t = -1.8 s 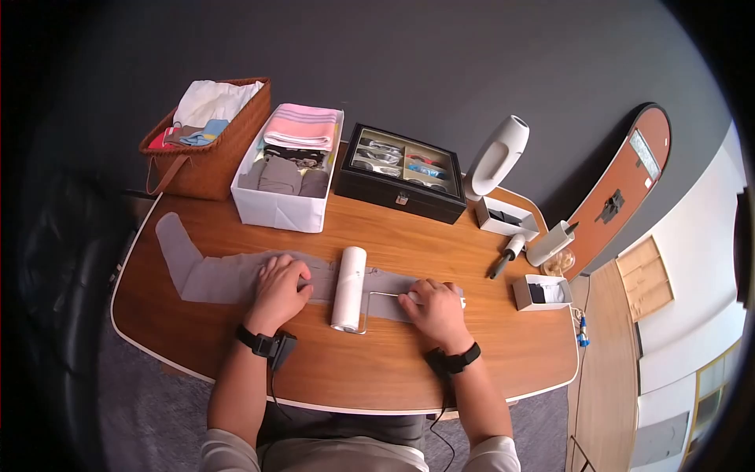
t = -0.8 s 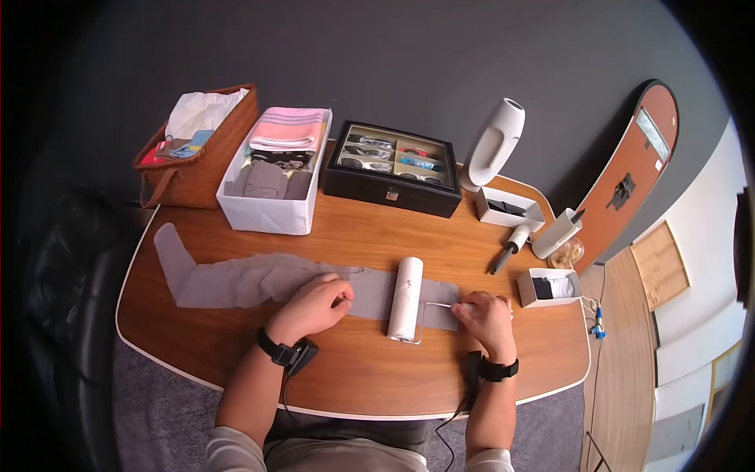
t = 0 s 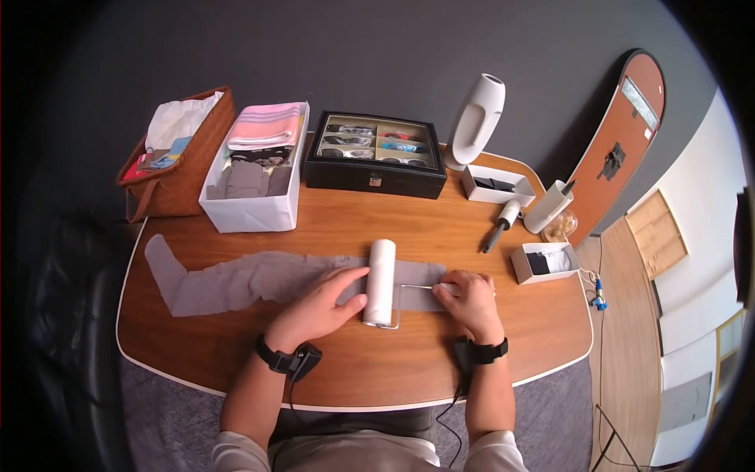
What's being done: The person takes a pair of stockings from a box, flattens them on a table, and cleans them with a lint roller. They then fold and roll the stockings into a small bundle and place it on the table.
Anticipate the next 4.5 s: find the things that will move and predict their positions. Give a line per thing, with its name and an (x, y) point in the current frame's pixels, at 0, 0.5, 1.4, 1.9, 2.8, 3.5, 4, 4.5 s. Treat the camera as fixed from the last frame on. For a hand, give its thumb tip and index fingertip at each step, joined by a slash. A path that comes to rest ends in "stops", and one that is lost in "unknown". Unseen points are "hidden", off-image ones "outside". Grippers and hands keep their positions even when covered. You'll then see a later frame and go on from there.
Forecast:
grey stockings: (283, 277) (284, 278) (300, 275) (289, 275) (287, 277) (280, 279) (290, 277) (370, 257)
large white lint roller with wire frame: (381, 284) (422, 284) (425, 284) (441, 287) (447, 282) (429, 289) (463, 265) (487, 253)
left hand: (362, 297)/(364, 271) (379, 300)/(369, 283) (407, 303)/(398, 282) (399, 304)/(390, 282) (418, 297)/(405, 276) (384, 298)/(375, 275) (355, 301)/(336, 275) (441, 307)/(426, 275)
right hand: (437, 290)/(447, 286) (474, 287)/(484, 287) (475, 288)/(482, 287) (491, 286)/(501, 290) (500, 275)/(508, 286) (485, 277)/(492, 285) (518, 266)/(517, 281) (530, 260)/(521, 282)

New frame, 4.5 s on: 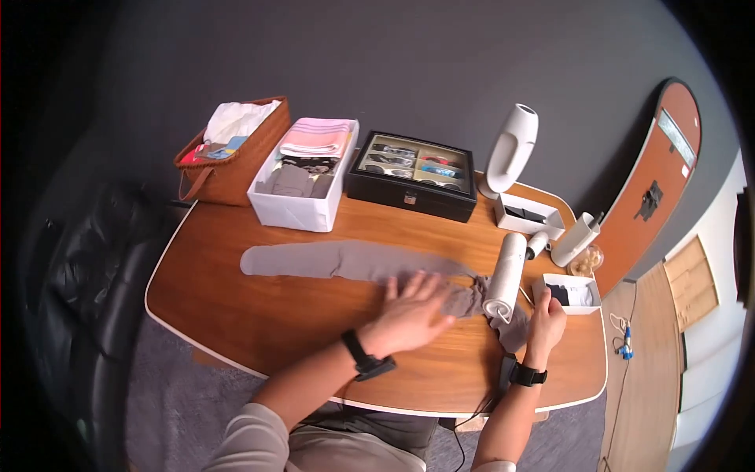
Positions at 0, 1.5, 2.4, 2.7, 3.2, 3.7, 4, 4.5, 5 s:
grey stockings: (392, 263) (353, 275) (362, 292) (370, 290) (360, 282) (351, 279) (343, 292) (320, 288) (362, 292)
large white lint roller with wire frame: (506, 277) (503, 257) (510, 260) (509, 263) (507, 273) (425, 259) (448, 281) (340, 283) (243, 261)
left hand: (449, 320)/(442, 289) (238, 263)/(233, 249) (384, 294)/(378, 291) (379, 279)/(373, 276) (362, 262)/(361, 248) (261, 273)/(245, 251) (265, 282)/(253, 257) (237, 250)/(230, 245) (242, 258)/(231, 249)
right hand: (547, 288)/(537, 310) (516, 301)/(527, 308) (523, 305)/(535, 315) (524, 306)/(534, 317) (525, 312)/(537, 320) (454, 298)/(469, 299) (473, 313)/(488, 316) (378, 307)/(392, 305) (279, 269)/(297, 268)

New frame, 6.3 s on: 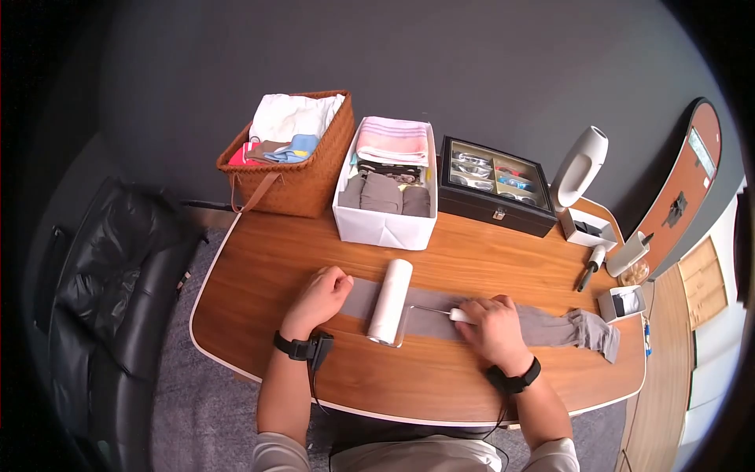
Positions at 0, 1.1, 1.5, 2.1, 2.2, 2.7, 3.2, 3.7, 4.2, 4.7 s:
grey stockings: (442, 316) (457, 318) (463, 320) (472, 319) (471, 317) (469, 313) (443, 310) (457, 309) (453, 310) (461, 311)
large white lint roller with wire frame: (390, 302) (408, 303) (422, 307) (434, 308) (440, 309) (445, 308) (465, 313) (435, 306) (435, 307) (442, 309)
left hand: (350, 278)/(341, 284) (346, 274)/(332, 278) (376, 274)/(368, 286) (402, 277)/(393, 297) (394, 277)/(384, 294) (401, 279)/(394, 291) (397, 281)/(383, 292) (423, 285)/(411, 295) (417, 286)/(402, 298) (415, 287)/(400, 300)
right hand: (463, 323)/(466, 313) (487, 326)/(489, 311) (504, 326)/(504, 313) (521, 330)/(518, 315) (531, 330)/(527, 316) (532, 326)/(532, 313) (548, 325)/(546, 313) (524, 332)/(525, 317) (523, 333)/(523, 321) (528, 331)/(530, 319)

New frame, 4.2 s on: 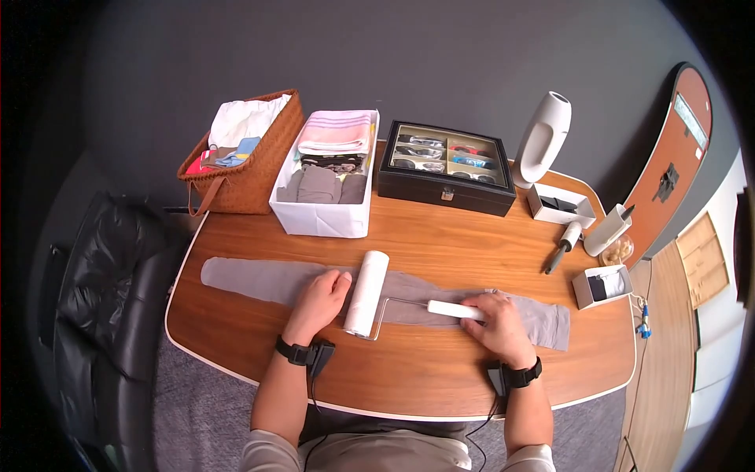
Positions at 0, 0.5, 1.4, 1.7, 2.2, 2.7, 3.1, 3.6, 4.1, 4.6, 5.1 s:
grey stockings: (389, 297) (399, 298) (376, 295) (389, 300) (409, 302) (403, 290) (414, 292) (415, 297) (401, 288) (386, 285) (378, 282)
large white lint roller with wire frame: (367, 294) (377, 296) (400, 301) (412, 304) (466, 309) (458, 306) (462, 305) (498, 310) (472, 308) (450, 306) (475, 307)
left hand: (348, 273)/(337, 286) (346, 274)/(336, 288) (375, 280)/(367, 287) (381, 282)/(371, 292) (381, 282)/(372, 292) (439, 291)/(427, 293) (440, 295)/(427, 292) (475, 324)/(477, 300) (442, 328)/(446, 307) (416, 329)/(421, 307) (400, 324)/(402, 302)
right hand: (468, 322)/(468, 308) (476, 319)/(477, 306) (500, 317)/(502, 302) (508, 318)/(511, 303) (548, 316)/(551, 305) (544, 322)/(548, 309) (547, 310)/(552, 307) (584, 290)/(584, 297) (562, 291)/(564, 303) (546, 292)/(549, 306) (563, 292)/(565, 304)

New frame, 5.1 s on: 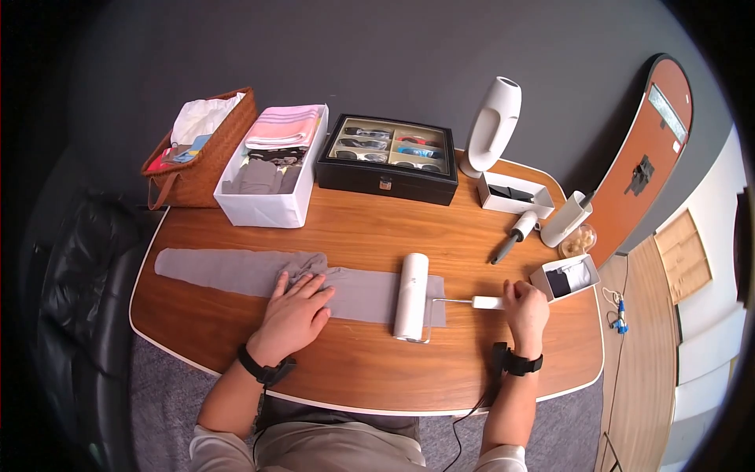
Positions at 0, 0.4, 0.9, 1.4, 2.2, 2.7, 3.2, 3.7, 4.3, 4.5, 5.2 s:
grey stockings: (304, 269) (302, 278) (304, 275) (302, 276) (300, 278) (298, 278) (298, 277) (294, 278) stops
large white lint roller with wire frame: (412, 297) (406, 297) (407, 298) (431, 301) (419, 298) (430, 299) (417, 297) (438, 301) (531, 258) (582, 263) (571, 264)
left hand: (325, 311)/(329, 290) (368, 326)/(366, 295) (371, 325)/(368, 298) (383, 326)/(378, 300) (383, 323)/(380, 297) (379, 322)/(377, 299) (378, 320)/(378, 299) (377, 320)/(378, 298) stops
right hand: (508, 282)/(513, 296) (506, 281)/(511, 295) (511, 278)/(516, 293) (536, 276)/(537, 290) (526, 274)/(527, 289) (535, 276)/(536, 291) (521, 277)/(524, 292) (511, 309)/(528, 305) (564, 328)/(576, 341) (588, 336)/(593, 350) (580, 330)/(586, 340)

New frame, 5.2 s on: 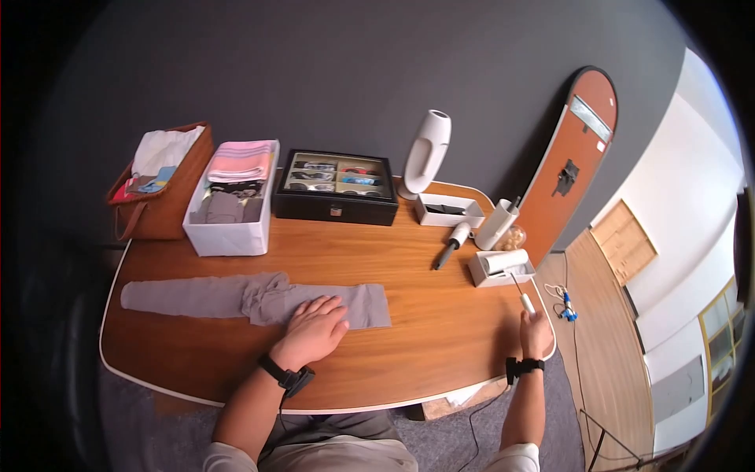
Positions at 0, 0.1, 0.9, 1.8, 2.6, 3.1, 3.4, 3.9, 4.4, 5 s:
grey stockings: (264, 297) (262, 298) (258, 298) (270, 295) (289, 293) (316, 296) (318, 296) (305, 295) (300, 298) (310, 297)
left hand: (344, 325)/(342, 310) (343, 325)/(341, 310) (351, 325)/(346, 307) (169, 294)/(158, 289) (144, 291)/(136, 281) (139, 293)/(134, 290) (140, 295)/(134, 293) (137, 296)/(135, 294) (131, 298)/(126, 285) (320, 323)/(313, 299)
right hand: (525, 312)/(533, 320) (526, 316)/(533, 322) (477, 294)/(483, 285) (373, 312)/(378, 293) (422, 281)/(424, 279) (453, 279)/(456, 280) (459, 293)/(476, 291) (456, 295)/(473, 292) (459, 295)/(475, 289) (454, 287)/(468, 286)

